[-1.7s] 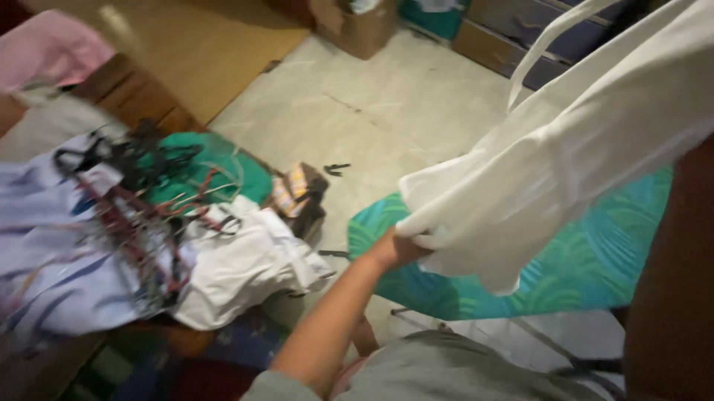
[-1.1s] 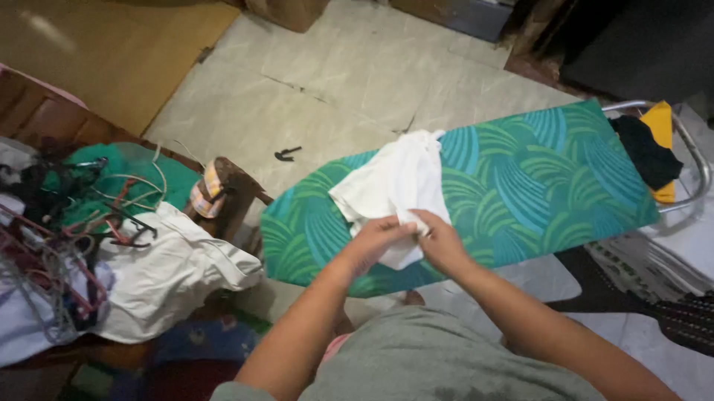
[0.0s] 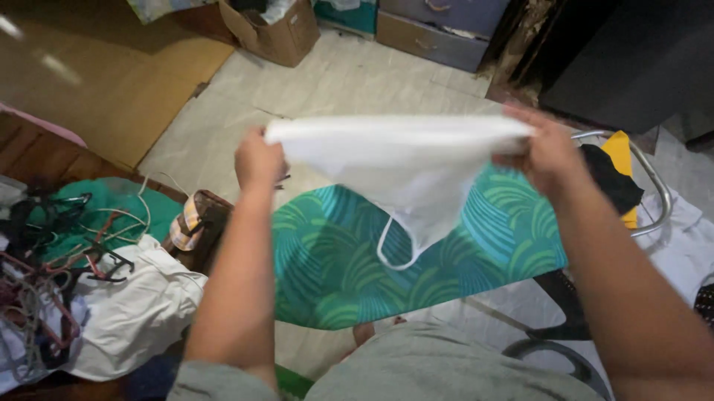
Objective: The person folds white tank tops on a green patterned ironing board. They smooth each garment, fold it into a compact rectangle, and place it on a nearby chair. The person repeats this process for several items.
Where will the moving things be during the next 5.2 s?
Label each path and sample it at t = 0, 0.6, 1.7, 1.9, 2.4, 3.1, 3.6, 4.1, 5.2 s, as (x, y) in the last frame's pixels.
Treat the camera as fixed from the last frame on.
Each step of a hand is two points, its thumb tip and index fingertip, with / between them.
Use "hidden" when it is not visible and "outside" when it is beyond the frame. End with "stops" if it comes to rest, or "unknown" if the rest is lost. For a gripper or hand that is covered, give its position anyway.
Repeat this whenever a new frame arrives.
white camisole with thin straps: (399, 167) (376, 73) (337, 49) (337, 57) (354, 115) (384, 199) (376, 233) (370, 225) (375, 241)
left hand: (273, 143)/(272, 130) (205, 7)/outside outside (141, 8)/outside (202, 112)/(197, 83) (398, 80)/(389, 47) (313, 270)/(310, 274) (314, 280)/(307, 282) (328, 311)/(327, 317)
right hand: (520, 130)/(502, 116) outside outside outside (490, 66)/(480, 55) (495, 264)/(482, 272) (486, 273)/(484, 287) (473, 231)/(466, 240) (483, 315)/(488, 326)

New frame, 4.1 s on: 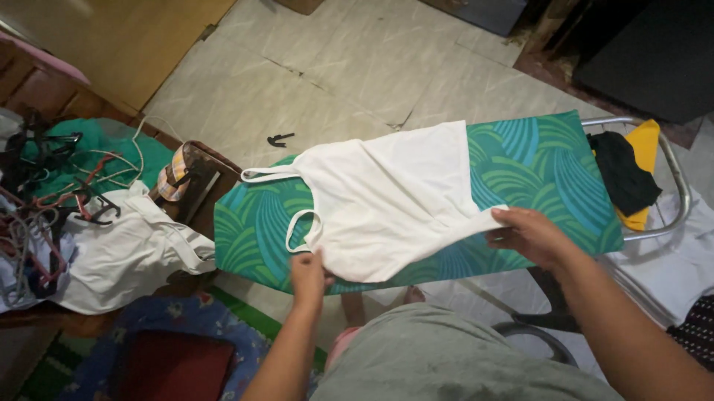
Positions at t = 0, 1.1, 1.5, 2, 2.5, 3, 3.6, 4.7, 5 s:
white camisole with thin straps: (385, 200) (390, 217) (396, 219) (396, 225) (394, 215) (401, 206) (408, 215) (409, 230) (407, 236)
left hand: (325, 253)/(318, 254) (338, 284)/(336, 290) (343, 297)/(329, 287) (334, 302)/(333, 294) (333, 292)/(329, 280) (333, 237)/(332, 234) (345, 238)/(340, 229) (336, 222)/(337, 210) (338, 245)/(340, 234)
right hand: (495, 213)/(486, 221) (496, 299)/(500, 309) (495, 313)/(501, 297) (502, 310)/(504, 294) (506, 287)/(498, 276) (497, 223)/(491, 225) (510, 236)/(515, 241) (493, 209)/(494, 202) (499, 237)/(496, 230)

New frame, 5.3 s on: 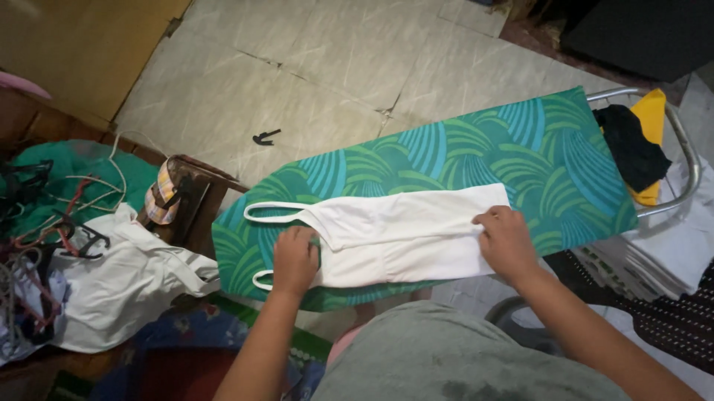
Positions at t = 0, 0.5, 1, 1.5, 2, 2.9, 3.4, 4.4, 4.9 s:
white camisole with thin straps: (402, 236) (405, 238) (407, 238) (409, 235) (406, 237) (409, 238) (416, 238) (373, 245) (379, 243)
left hand: (315, 247)/(317, 236) (326, 224)/(322, 220) (359, 242)/(348, 220) (421, 274)/(403, 229) (303, 228)/(302, 204) (273, 267)/(272, 263) (375, 246)/(372, 235) (377, 314)/(378, 309) (380, 239)/(365, 208)
right hand: (486, 233)/(477, 221) (424, 244)/(414, 232) (458, 225)/(464, 207) (494, 227)/(510, 221) (491, 225)/(493, 218) (492, 225)/(492, 221) (495, 225)/(495, 219) (339, 243)/(346, 216) (414, 199)/(403, 189)

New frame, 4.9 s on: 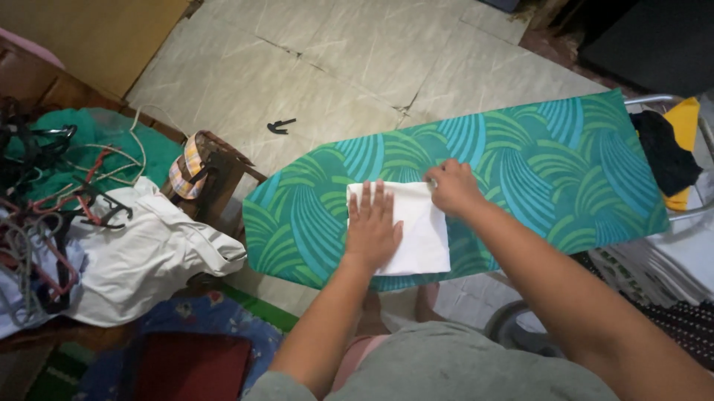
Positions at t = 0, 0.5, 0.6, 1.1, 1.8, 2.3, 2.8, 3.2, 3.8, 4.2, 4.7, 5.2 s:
white camisole with thin straps: (399, 228) (399, 225) (399, 225) (413, 223) (405, 193) (409, 208) (429, 204) (671, 258) outside outside outside outside
left hand: (401, 224)/(389, 192) (398, 223)/(384, 189) (394, 221)/(386, 190) (401, 217)/(382, 187) (351, 163)/(398, 169) (375, 197)/(373, 191) (404, 201)/(398, 168) (609, 240)/(631, 200) outside outside (696, 286)/outside (615, 155)/(642, 130)
right hand: (438, 187)/(427, 177) (409, 213)/(412, 186) (401, 223)/(410, 192) (430, 222)/(455, 193) (413, 239)/(384, 210) (443, 211)/(466, 194) (452, 208)/(459, 188) (673, 287)/(694, 268) outside outside (706, 305)/outside (695, 209)/outside

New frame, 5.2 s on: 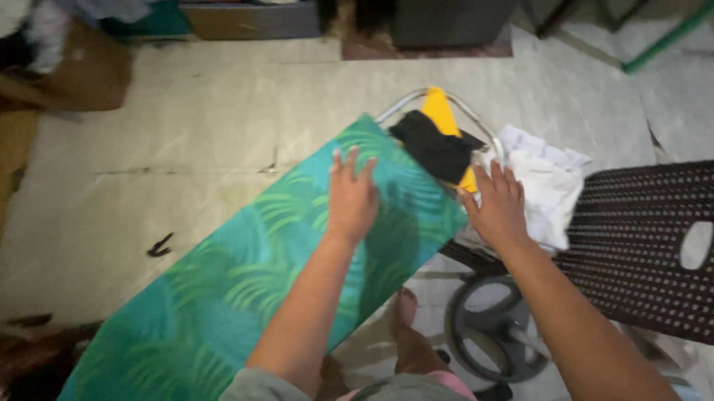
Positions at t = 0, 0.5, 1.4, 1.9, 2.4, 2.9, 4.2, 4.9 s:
left hand: (370, 187)/(374, 159) (163, 284)/(134, 261) outside outside outside outside outside outside
right hand: (461, 194)/(478, 166) (264, 244)/(266, 198) (145, 375)/(125, 326) outside outside outside outside outside

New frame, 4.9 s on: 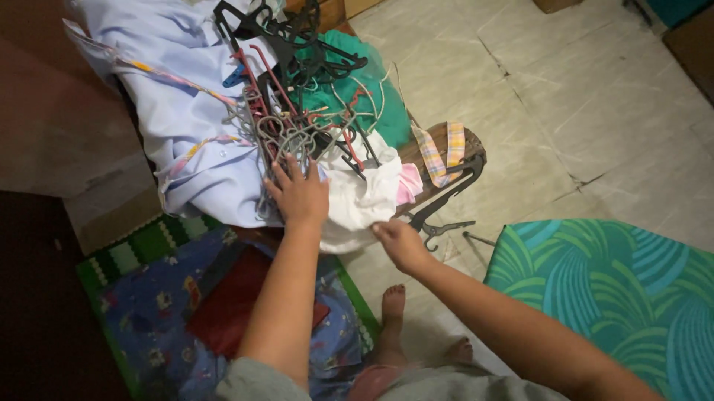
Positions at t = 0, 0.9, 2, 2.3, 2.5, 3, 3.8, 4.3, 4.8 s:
white garment with wide hem: (357, 195) (500, 74) (617, 243) (638, 241) (637, 236) (653, 234) (684, 228) outside outside
left hand: (321, 177)/(304, 160) (387, 179)/(367, 138) (479, 243)/(471, 212) (532, 254)/(540, 249) (562, 259)/(568, 254) (612, 260)/(604, 246) (647, 230)/(638, 223) (675, 176)/(673, 158) outside
right hand: (379, 233)/(373, 228) outside (599, 314)/(624, 294) (620, 305)/(628, 291) (618, 307)/(626, 290) (634, 283)/(644, 262) (679, 266)/(697, 271) outside outside

